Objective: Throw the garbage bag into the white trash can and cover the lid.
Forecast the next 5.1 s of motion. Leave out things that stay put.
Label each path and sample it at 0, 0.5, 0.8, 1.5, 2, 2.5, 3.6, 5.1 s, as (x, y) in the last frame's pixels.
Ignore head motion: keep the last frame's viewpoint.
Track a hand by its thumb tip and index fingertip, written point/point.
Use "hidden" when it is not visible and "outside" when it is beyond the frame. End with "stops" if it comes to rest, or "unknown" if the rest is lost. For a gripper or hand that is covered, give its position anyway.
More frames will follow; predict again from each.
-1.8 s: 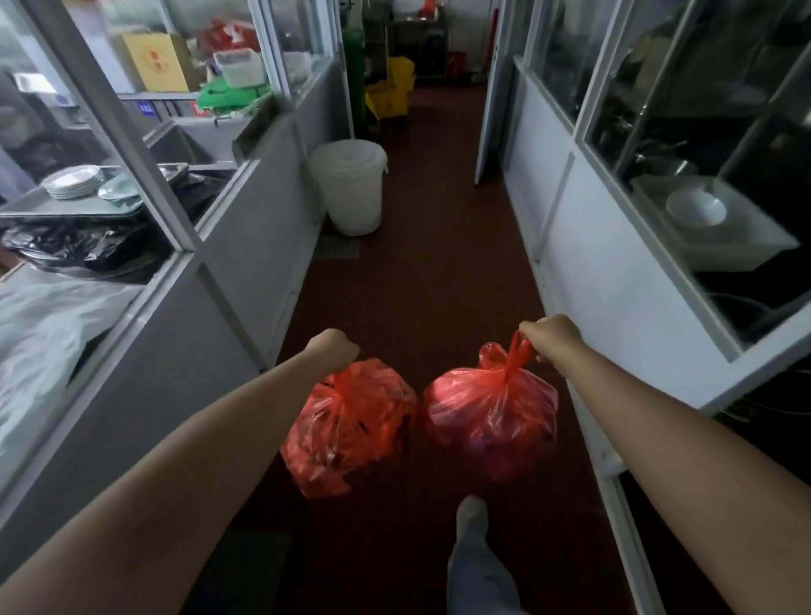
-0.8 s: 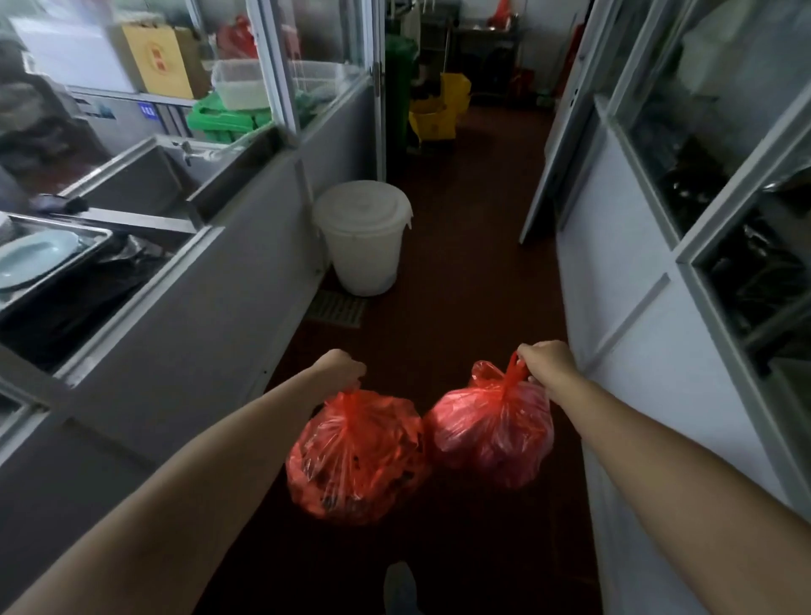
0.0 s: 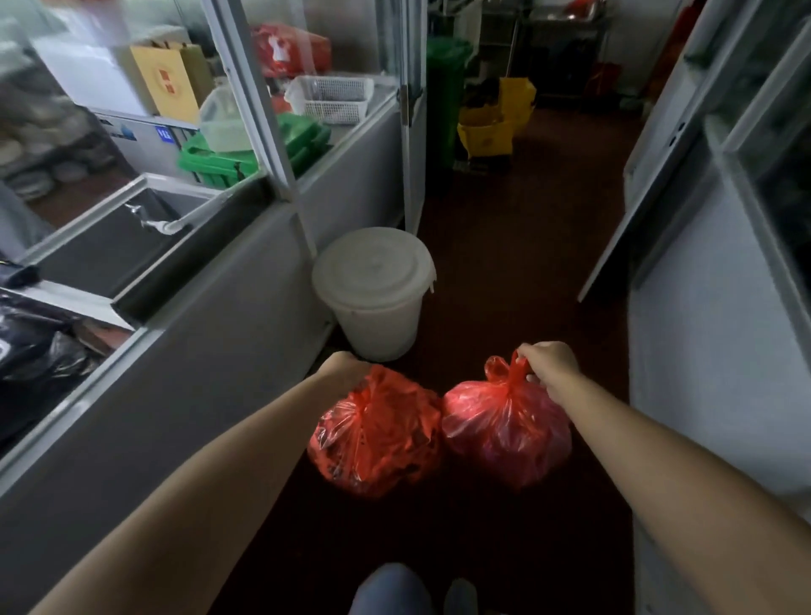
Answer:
orange-red garbage bag: (376, 431) (417, 338) (454, 307) (471, 273) (454, 264) (449, 284) (449, 276) (449, 276)
pinkish-red garbage bag: (507, 429) (506, 321) (518, 292) (498, 262) (475, 262) (463, 283) (455, 293) (455, 293)
left hand: (369, 374)/(366, 382) (417, 290)/(417, 295) (441, 267)/(438, 276) (450, 259)/(454, 261) (446, 271)/(449, 271) (444, 294)/(448, 293) (422, 300)/(419, 308) (378, 266)/(366, 267)
right hand: (521, 354)/(517, 362) (527, 256)/(522, 262) (524, 231)/(520, 232) (496, 213)/(499, 218) (474, 221)/(478, 224) (464, 256)/(466, 255) (441, 250)/(440, 251) (458, 251)/(456, 253)

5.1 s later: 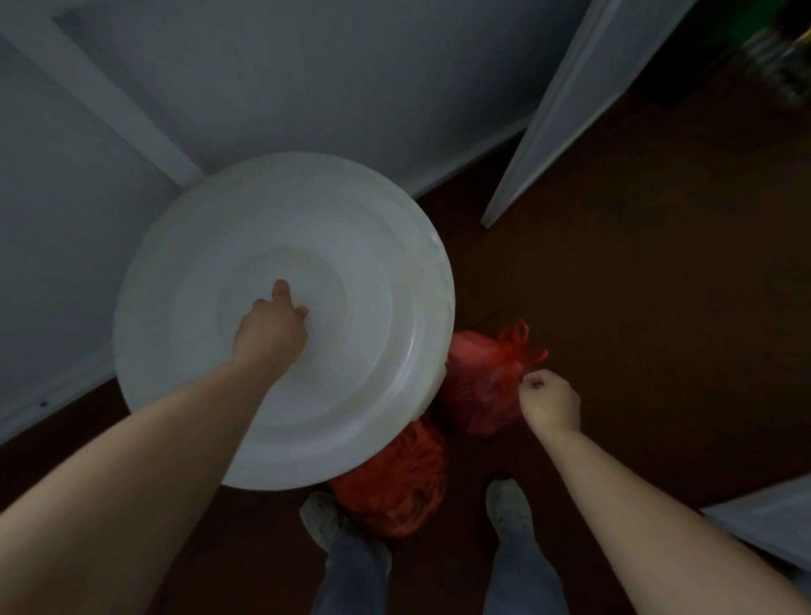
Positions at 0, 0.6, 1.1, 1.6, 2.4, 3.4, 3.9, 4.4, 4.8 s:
pinkish-red garbage bag: (488, 382) (488, 382) (488, 382) (488, 382) (482, 409) outside (177, 497) (301, 303) (298, 372)
round white trash can lid: (285, 320) (237, 541) outside outside outside outside outside outside outside
left hand: (298, 308)/(274, 287) (237, 513)/(213, 515) outside (378, 609)/outside outside outside outside outside outside
right hand: (528, 384)/(520, 383) (536, 395)/(529, 401) (523, 422)/(523, 395) (528, 364)/(500, 336) (527, 402)/(529, 397) outside unknown

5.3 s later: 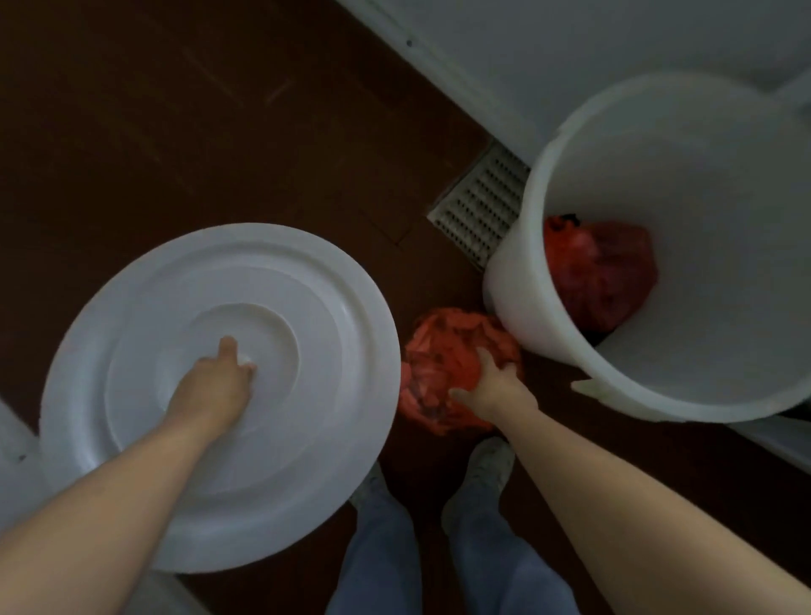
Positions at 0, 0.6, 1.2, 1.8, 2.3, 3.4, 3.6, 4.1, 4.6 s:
orange-red garbage bag: (454, 365) (459, 371) (409, 312) outside (800, 205) hidden hidden hidden hidden
round white trash can lid: (226, 383) (257, 393) (78, 405) outside outside (753, 213) (748, 227) (722, 231) (721, 237)
left hand: (246, 362)/(226, 350) (275, 375)/(259, 363) (109, 370)/(90, 353) outside outside (783, 203)/(763, 185) (780, 225)/(764, 205) (743, 232)/(729, 212) (740, 240)/(726, 210)
right hand: (451, 390)/(482, 348) (465, 376)/(471, 378) (446, 288)/(436, 282) unknown

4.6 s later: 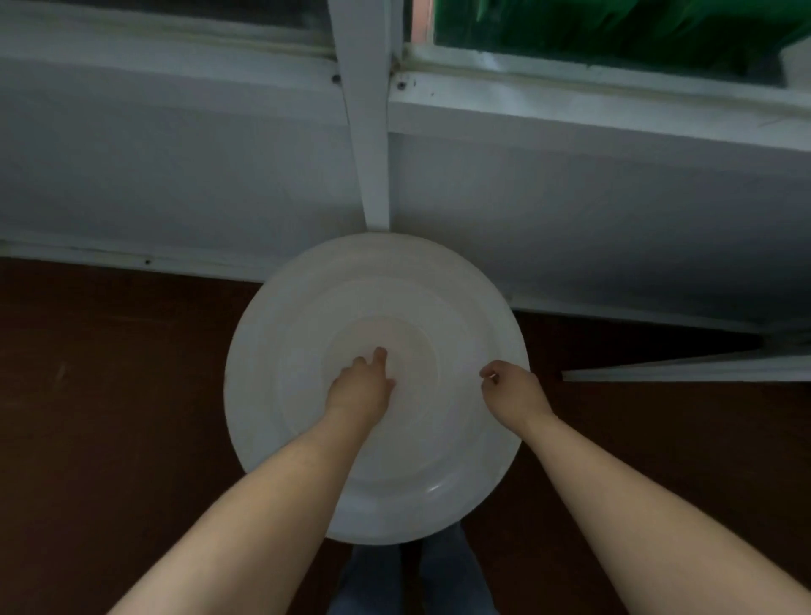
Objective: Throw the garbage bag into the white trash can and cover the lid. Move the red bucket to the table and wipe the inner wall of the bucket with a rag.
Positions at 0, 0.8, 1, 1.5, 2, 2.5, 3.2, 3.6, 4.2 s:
round white trash can lid: (378, 383) (339, 408) (339, 408) hidden hidden hidden hidden hidden hidden
left hand: (390, 376)/(377, 349) outside outside outside unknown
right hand: (492, 379)/(481, 371) (2, 579)/(40, 559) outside outside unknown

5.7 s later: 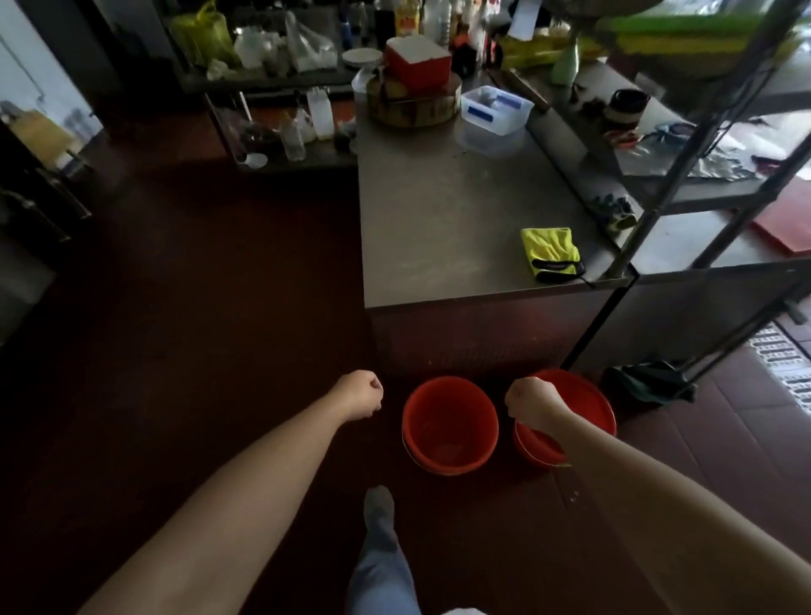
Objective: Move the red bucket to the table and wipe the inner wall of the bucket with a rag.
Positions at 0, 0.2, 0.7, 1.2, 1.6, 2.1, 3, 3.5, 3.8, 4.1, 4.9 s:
red plastic bucket: (450, 425) (450, 425) (450, 425) (450, 425) (450, 425) (448, 433) (445, 398) (427, 316) (428, 257) (432, 205) (425, 194)
left hand: (375, 386)/(384, 392) (384, 342)/(389, 348) (405, 349)/(406, 355) (397, 373)/(404, 392) (402, 380)/(405, 400) (397, 383)/(404, 400) (352, 324)/(370, 352) (314, 229)/(332, 265) (317, 165)/(335, 205) (337, 131)/(354, 163) (363, 127)/(370, 145)
right hand: (514, 399)/(512, 407) (503, 371)/(497, 376) (507, 362)/(497, 376) (509, 402)/(499, 416) (504, 402)/(499, 416) (507, 404)/(498, 421) (536, 336)/(517, 365) (533, 225)/(511, 267) (529, 149)/(509, 197) (515, 114)/(501, 159) (495, 126)/(485, 156)

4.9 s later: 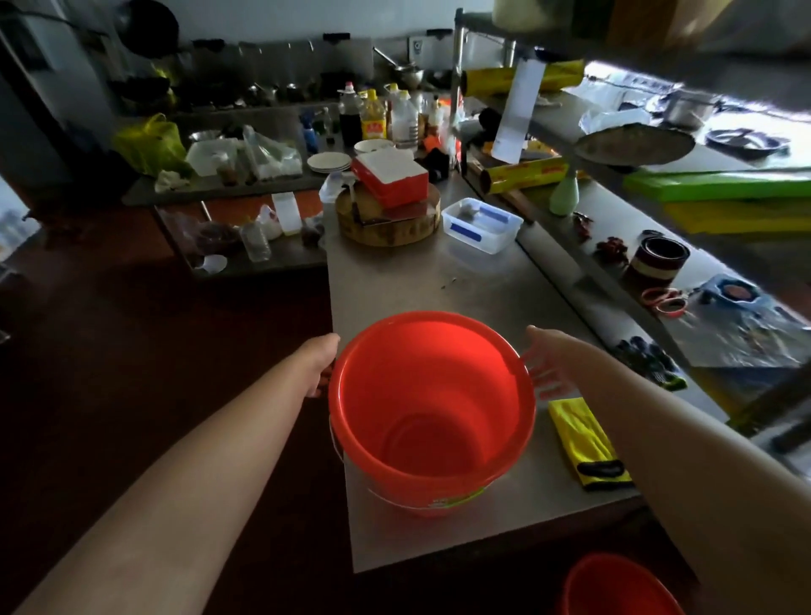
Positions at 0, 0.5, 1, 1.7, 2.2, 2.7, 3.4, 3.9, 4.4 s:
yellow rag with black trim: (589, 443) (589, 443) (589, 443) (589, 443) (607, 434) (636, 391) (496, 430) (474, 475) (483, 486)
left hand: (339, 338)/(350, 359) (474, 286)/(476, 300) (623, 329)/(624, 340) (571, 426)/(559, 432) (611, 423)/(600, 418) (637, 354)/(655, 369) (424, 490)/(413, 471) (400, 492)/(393, 461) (386, 491)/(390, 467)
right hand: (527, 328)/(515, 364) (642, 308)/(623, 339) (701, 353)/(698, 365) (639, 443)/(639, 441) (636, 434)/(630, 433) (640, 390)/(634, 373) (496, 427)/(496, 416) (439, 475)/(445, 468) (417, 524)/(412, 463)

